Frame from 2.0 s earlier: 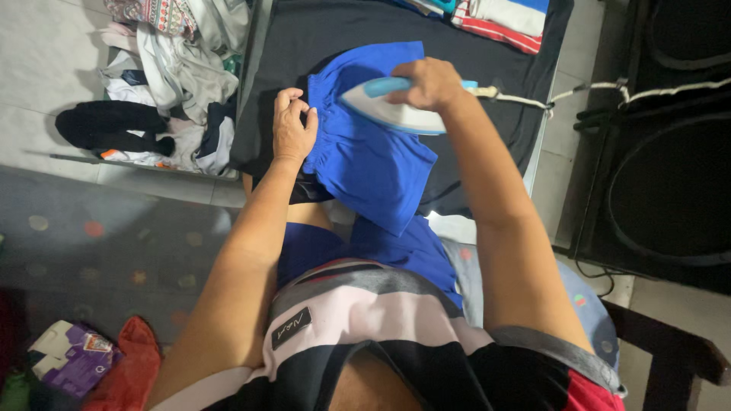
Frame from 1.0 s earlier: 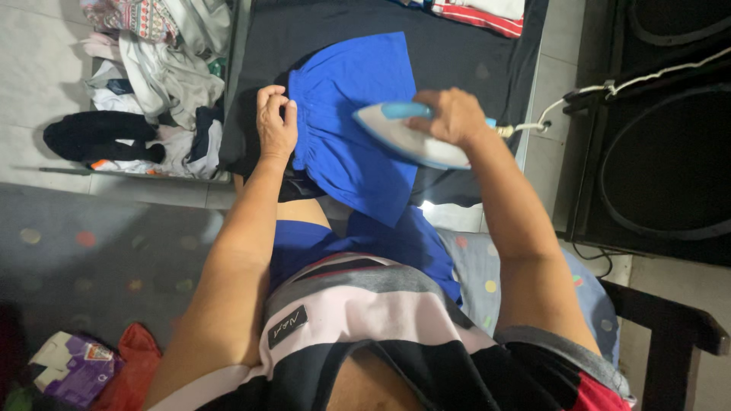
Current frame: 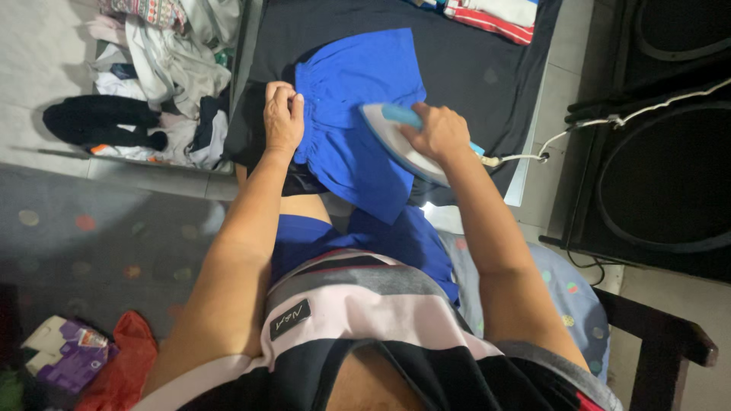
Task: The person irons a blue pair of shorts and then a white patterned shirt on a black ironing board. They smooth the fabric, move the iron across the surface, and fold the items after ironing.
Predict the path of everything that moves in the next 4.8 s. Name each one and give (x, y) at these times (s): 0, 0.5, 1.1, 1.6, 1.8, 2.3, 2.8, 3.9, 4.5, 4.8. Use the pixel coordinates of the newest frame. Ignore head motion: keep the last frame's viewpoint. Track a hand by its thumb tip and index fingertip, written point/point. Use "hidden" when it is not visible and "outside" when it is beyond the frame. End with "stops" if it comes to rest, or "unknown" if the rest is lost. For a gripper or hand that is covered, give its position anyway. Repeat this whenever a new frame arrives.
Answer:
royal blue shorts: (356, 121) (354, 112) (355, 95) (357, 108) (356, 108) (357, 109) (355, 99) (357, 110) stops
white and blue clothes iron: (416, 143) (406, 131) (373, 135) (405, 156) (385, 155) (413, 156) (401, 135) (553, 88) stops
left hand: (300, 95)/(295, 96) (310, 106)/(297, 106) (302, 101)/(291, 101) (302, 102)/(293, 101) (300, 102)/(291, 93) (301, 102)/(291, 103) (299, 104)/(289, 104) (296, 108)/(286, 110) (304, 89)/(288, 70) (312, 82)/(302, 66)
right hand: (400, 129)/(414, 111) (390, 118)/(404, 99) (358, 129)/(370, 109) (397, 154)/(407, 134) (377, 154)/(385, 133) (400, 167)/(403, 143) (373, 133)/(388, 116) (531, 106)/(539, 103) (517, 113)/(530, 107) (511, 115)/(530, 108)

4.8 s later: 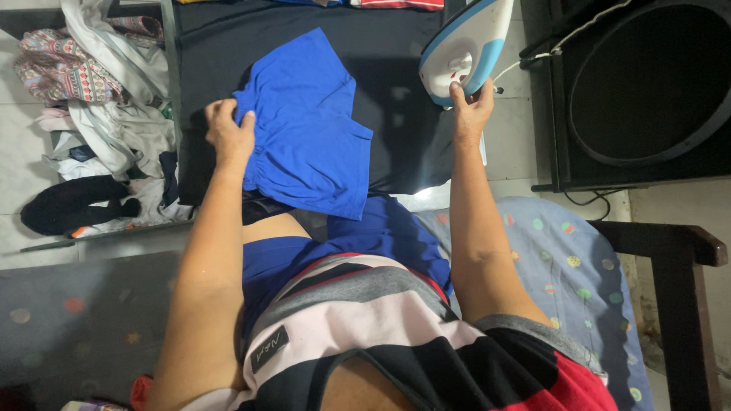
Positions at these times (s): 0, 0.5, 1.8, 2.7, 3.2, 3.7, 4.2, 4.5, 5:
royal blue shorts: (306, 126) (323, 138) (314, 141) (308, 121) (300, 94) (286, 82) outside (291, 96) (294, 99)
white and blue clothes iron: (465, 51) (465, 52) (462, 23) stops
left hand: (252, 113)/(237, 101) (305, 137)/(302, 112) (297, 115)/(279, 106) (297, 76)/(306, 71) (314, 22)/(303, 22) (298, 51)/outside outside (269, 144)/(291, 126) (282, 115)/(271, 97)
right hand: (453, 85)/(470, 72) (454, 91)/(485, 68) (350, 109)/(354, 96) (351, 82)/(339, 73) (313, 53)/(322, 30) (326, 55)/(329, 17) outside (342, 134)/(333, 132) (334, 105)/(335, 93)

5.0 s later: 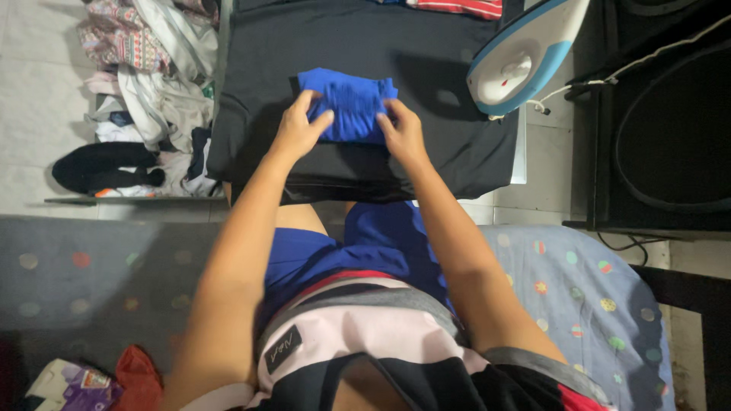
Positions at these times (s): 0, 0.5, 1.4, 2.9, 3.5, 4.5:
royal blue shorts: (348, 106) (345, 99) outside outside outside outside
left hand: (329, 120)/(321, 101) (323, 101)/(293, 79) (316, 94)/(300, 68) (317, 94)/(306, 74) (311, 81)/(304, 65) (209, 165)/(210, 164)
right hand: (380, 118)/(383, 105) (347, 133)/(357, 91) outside outside (314, 81)/(310, 55) (296, 90)/(297, 59)

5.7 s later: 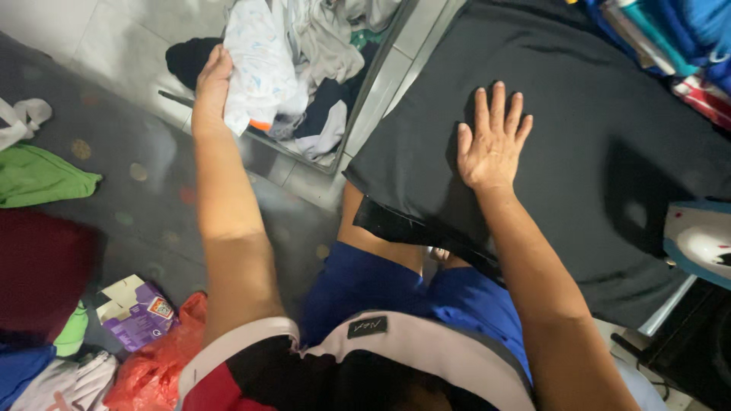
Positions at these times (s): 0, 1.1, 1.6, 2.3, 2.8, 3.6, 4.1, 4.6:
white patterned shirt with orange trim: (258, 71) (522, 172) (553, 170) (588, 215) (541, 212) (525, 135) (510, 145) (499, 148)
left hand: (227, 50)/(236, 39) (465, 118)/(467, 109) (476, 80)/(470, 68) (566, 202)/(610, 143) (468, 165)/(486, 135) (450, 120)/(421, 113) (401, 137)/(393, 126) (474, 60)/(481, 48)
right hand: (463, 128)/(483, 92) (590, 179)/(600, 154) (652, 176)/(669, 161) (643, 185)/(644, 144) (684, 219)/(678, 208) (585, 209)/(595, 194) (556, 230)/(561, 221) (575, 122)/(587, 112)

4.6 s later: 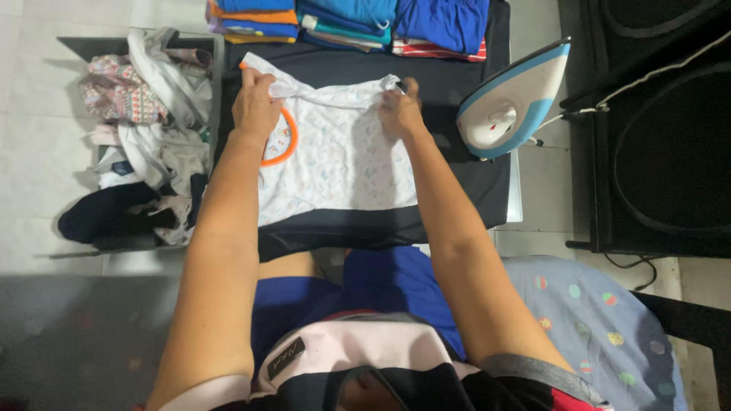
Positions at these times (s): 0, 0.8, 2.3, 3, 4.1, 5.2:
white and blue clothes iron: (512, 105) (512, 105) (512, 105) (512, 105) (506, 80) (356, 173)
white patterned shirt with orange trim: (336, 146) (332, 114) (342, 134) (342, 125) (340, 119) (342, 125)
left hand: (275, 97)/(273, 86) (256, 154)/(238, 155) (276, 173)/(261, 150) (300, 164)/(281, 135) (296, 164)/(278, 134) (297, 166)/(283, 139)
right hand: (381, 99)/(384, 89) (414, 162)/(417, 142) (395, 156)/(395, 142) (309, 83)/(301, 76) (470, 121)/(504, 118) (345, 161)/(354, 143)

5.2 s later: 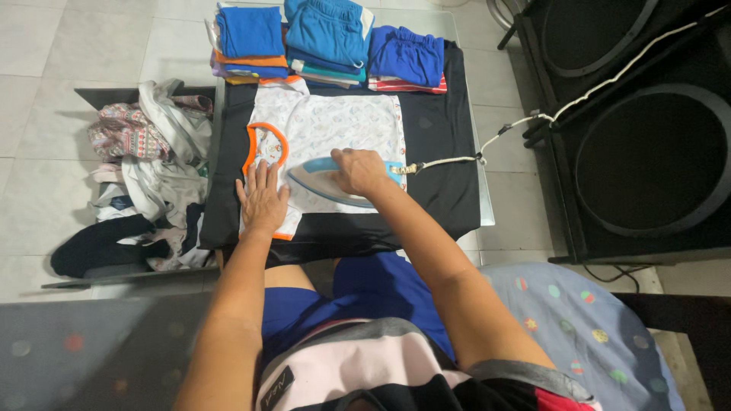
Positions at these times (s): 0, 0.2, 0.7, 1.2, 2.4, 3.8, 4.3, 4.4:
white and blue clothes iron: (343, 182) (367, 182) (357, 177) (357, 176) (357, 146) (368, 147) (376, 151) (384, 165)
white patterned shirt with orange trim: (329, 148) (332, 145) (342, 142) (339, 134) (328, 158) (334, 158) stops
right hand: (333, 177)/(340, 161) (359, 179)/(363, 163) (348, 171)/(354, 155) (345, 169)/(354, 153) (345, 132)/(359, 122) (358, 131)/(371, 123) (371, 134)/(384, 127) (377, 151)/(392, 142)

